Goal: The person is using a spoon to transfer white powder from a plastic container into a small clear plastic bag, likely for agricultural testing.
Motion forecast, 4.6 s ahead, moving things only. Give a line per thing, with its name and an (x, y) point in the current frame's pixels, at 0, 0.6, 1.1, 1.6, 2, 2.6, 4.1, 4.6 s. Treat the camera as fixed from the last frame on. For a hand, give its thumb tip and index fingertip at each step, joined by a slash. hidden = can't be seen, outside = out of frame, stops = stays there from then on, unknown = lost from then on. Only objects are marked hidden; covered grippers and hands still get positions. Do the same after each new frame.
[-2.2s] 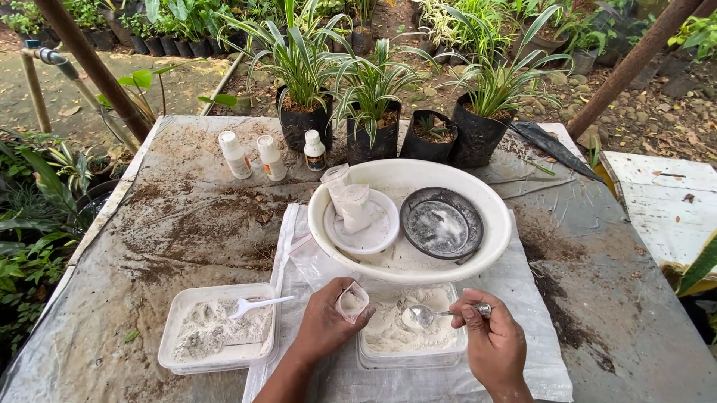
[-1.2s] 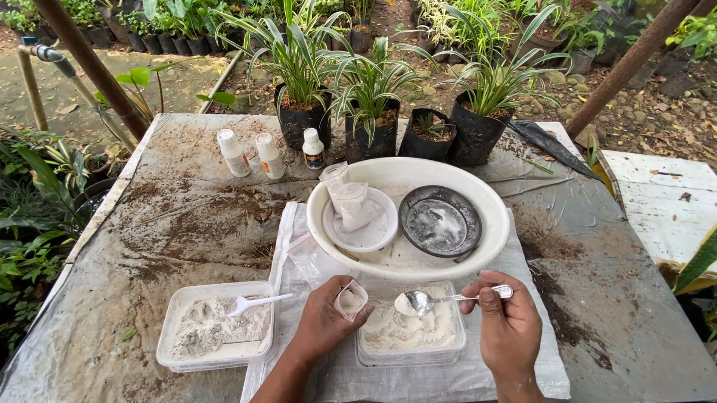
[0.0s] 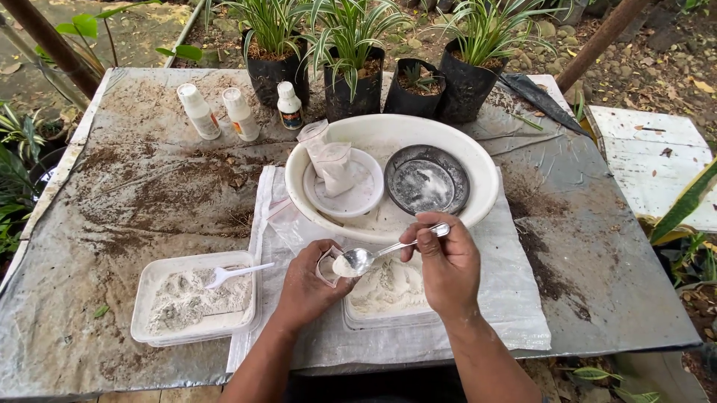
metal spoon: (394, 247) (374, 250) (371, 251) (342, 269) (346, 269) (427, 265) (435, 263) (438, 258)
right hand: (424, 232)/(419, 220) (392, 238)/(391, 226) (388, 240)/(385, 229) (349, 287)/(337, 282) (370, 279)/(351, 283) (452, 271)/(449, 261) (457, 263)/(453, 253) (475, 253)/(469, 242)

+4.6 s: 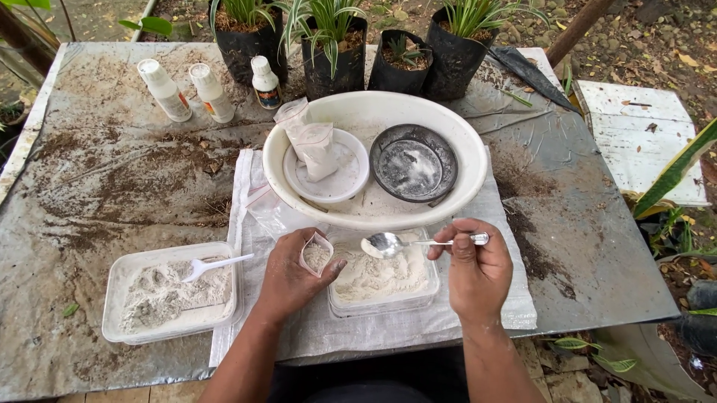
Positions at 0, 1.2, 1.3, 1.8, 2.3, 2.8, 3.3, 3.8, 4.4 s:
metal spoon: (426, 243) (378, 263) (373, 267) (369, 271) (411, 258) (421, 261) (418, 269) (422, 272) (390, 273)
right hand: (464, 237)/(457, 226) (393, 279)/(381, 275) (388, 286)/(375, 283) (388, 300)/(376, 295) (436, 292)/(415, 286) (421, 287)/(410, 273) (412, 290)/(404, 269) (412, 274)/(408, 254) (390, 262)/(387, 261)

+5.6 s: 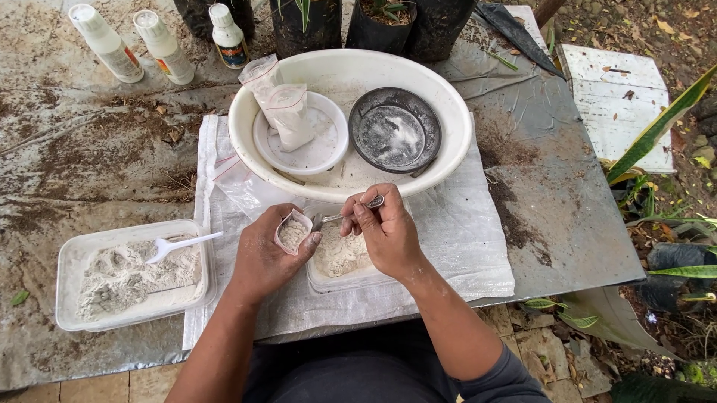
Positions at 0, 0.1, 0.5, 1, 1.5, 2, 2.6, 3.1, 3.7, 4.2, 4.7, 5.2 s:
metal spoon: (342, 216) (343, 217) (388, 224) (401, 230) (395, 237) (407, 226) (399, 228) (409, 223) (321, 228) (307, 238) (297, 245) (295, 244)
right hand: (359, 204)/(361, 203) (359, 209)/(365, 208) (393, 222)/(395, 223) (413, 229)/(406, 227) (418, 237)/(410, 236) (432, 217)/(427, 211) (418, 224)/(413, 220) (437, 213)/(434, 207) (320, 237)/(321, 217) (312, 255)/(304, 249) (298, 268)/(292, 264) (299, 254)/(294, 249)

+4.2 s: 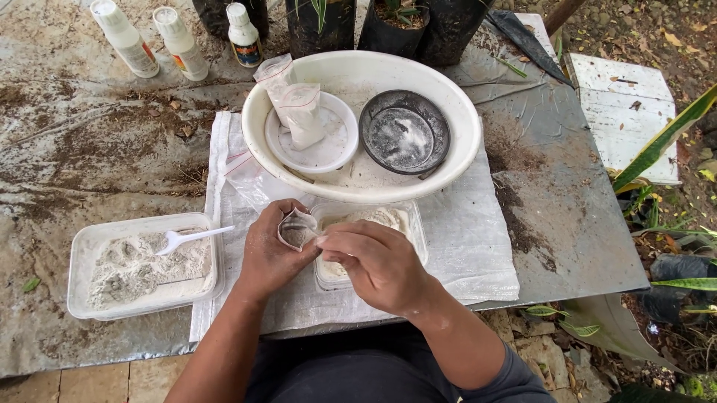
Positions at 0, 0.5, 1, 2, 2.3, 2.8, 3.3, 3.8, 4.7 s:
metal spoon: (319, 234) (309, 240) (307, 239) (302, 243) (306, 241) (394, 233) (400, 224) (415, 222) (401, 228)
right hand: (323, 250)/(316, 244) (309, 263)/(304, 258) (311, 249)/(307, 244) (306, 275)/(299, 273) (315, 277)/(306, 279) (419, 245)/(410, 242) (418, 219)/(411, 218) (446, 213)/(440, 208) (430, 232)/(421, 223)

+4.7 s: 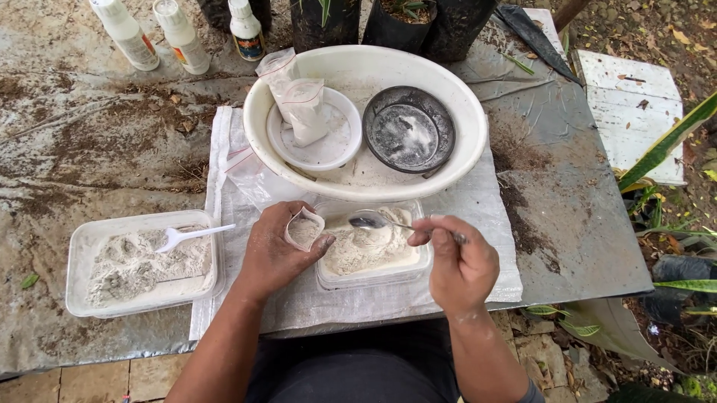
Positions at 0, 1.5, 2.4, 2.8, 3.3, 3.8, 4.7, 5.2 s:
metal spoon: (407, 227) (427, 223) (398, 235) (401, 228) (415, 222) (327, 229) (333, 238) (334, 237)
right hand: (437, 232)/(427, 223) (466, 213)/(459, 203) (421, 231)/(415, 225) (421, 226)/(413, 223) (451, 213)/(444, 204) (342, 245)/(337, 236) (349, 253)/(340, 249) (353, 247)/(343, 242)

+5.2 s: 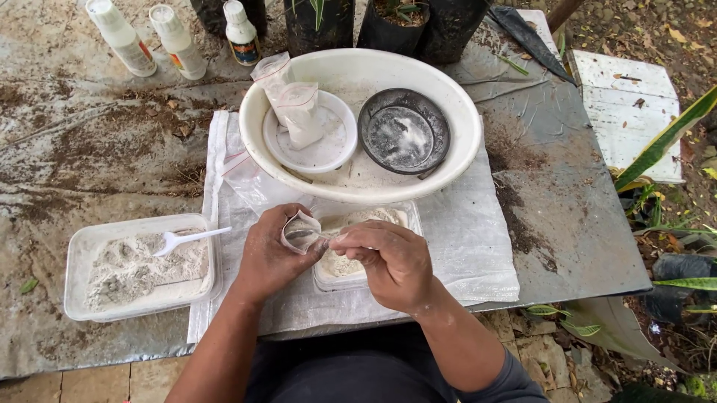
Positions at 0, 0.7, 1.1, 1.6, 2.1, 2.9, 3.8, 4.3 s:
metal spoon: (328, 238) (418, 227) (407, 225) (419, 224) (336, 230) (402, 225) (359, 221) (329, 241)
small open clear plastic bag: (300, 233) (280, 228) (294, 228) stops
left hand: (323, 242)/(306, 213) (307, 222)/(284, 208) (323, 231)/(300, 209) (325, 237)/(302, 210) (323, 236)/(300, 209) (327, 234)/(303, 206) (324, 235)/(303, 207) (321, 239)/(303, 210)
right hand: (348, 247)/(338, 243) (445, 225)/(435, 223) (423, 219)/(416, 216) (452, 214)/(444, 209) (342, 233)/(341, 226) (426, 226)/(415, 224) (389, 218)/(381, 213) (344, 257)/(333, 255)

